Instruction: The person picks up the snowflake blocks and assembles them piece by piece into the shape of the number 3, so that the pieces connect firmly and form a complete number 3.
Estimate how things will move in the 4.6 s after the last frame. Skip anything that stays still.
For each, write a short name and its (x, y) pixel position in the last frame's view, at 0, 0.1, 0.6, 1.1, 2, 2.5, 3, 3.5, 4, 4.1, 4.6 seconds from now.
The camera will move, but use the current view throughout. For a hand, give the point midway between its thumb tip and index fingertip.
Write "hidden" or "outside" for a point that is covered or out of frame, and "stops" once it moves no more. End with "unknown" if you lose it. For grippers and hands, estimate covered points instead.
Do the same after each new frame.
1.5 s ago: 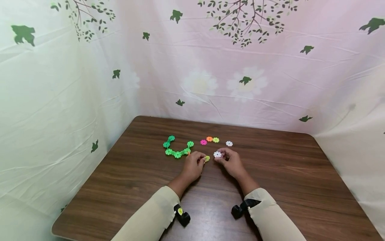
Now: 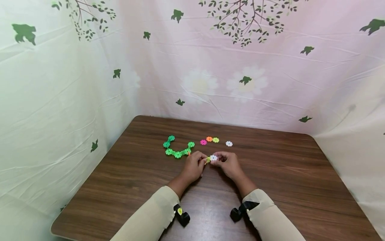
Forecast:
left hand: (210, 160) (210, 160) (210, 160) (209, 160) (210, 161) (210, 161) (206, 159) (203, 160) (201, 160) stops

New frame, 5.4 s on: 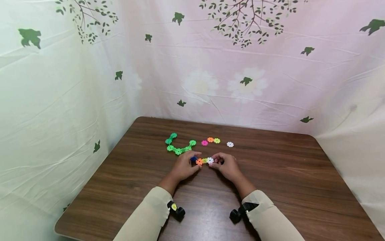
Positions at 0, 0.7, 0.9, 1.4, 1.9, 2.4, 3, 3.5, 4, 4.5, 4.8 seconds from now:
white snowflake block: (230, 144) (230, 144) (230, 144) (230, 144) (230, 144) (228, 147) (227, 147) (222, 152) (219, 154) (215, 155) (215, 155)
left hand: (204, 161) (212, 158) (213, 159) stops
right hand: (214, 164) (218, 161) (222, 158) (231, 148) (234, 144) (233, 148) (230, 148) (225, 153) (222, 155) (219, 157) (218, 157)

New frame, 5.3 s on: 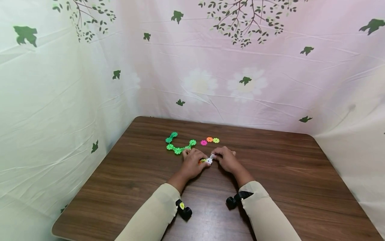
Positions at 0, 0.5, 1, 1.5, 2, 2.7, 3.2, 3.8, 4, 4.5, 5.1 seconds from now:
yellow snowflake block: (216, 140) (216, 140) (216, 140) (216, 140) (216, 140) (216, 141) (218, 145) (219, 151) (218, 152) stops
right hand: (215, 159) (214, 159) (218, 155) (221, 149) (221, 142) (220, 141) (222, 146) (222, 148) (221, 149) (220, 150) (219, 153)

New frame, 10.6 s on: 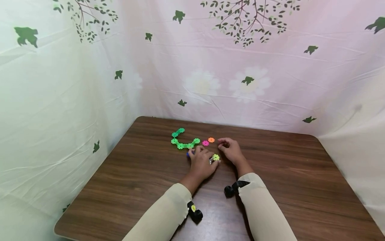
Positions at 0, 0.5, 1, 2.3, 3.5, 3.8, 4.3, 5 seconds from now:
chain of green and multicolored snowflake blocks: (191, 145) (191, 146) (192, 146) (197, 143) stops
orange snowflake block: (211, 140) (211, 140) (215, 143) (222, 148) (224, 155) stops
right hand: (222, 144) (216, 144) (219, 146) (225, 148) (227, 157) stops

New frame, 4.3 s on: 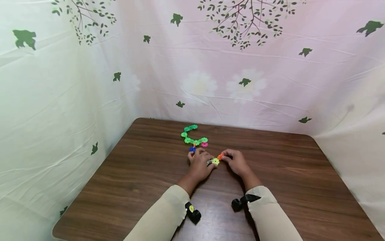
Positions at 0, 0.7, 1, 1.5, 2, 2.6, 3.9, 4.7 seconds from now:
right hand: (224, 158) (223, 159) (223, 160) (222, 159) (222, 158) (221, 149) (213, 146) (216, 149)

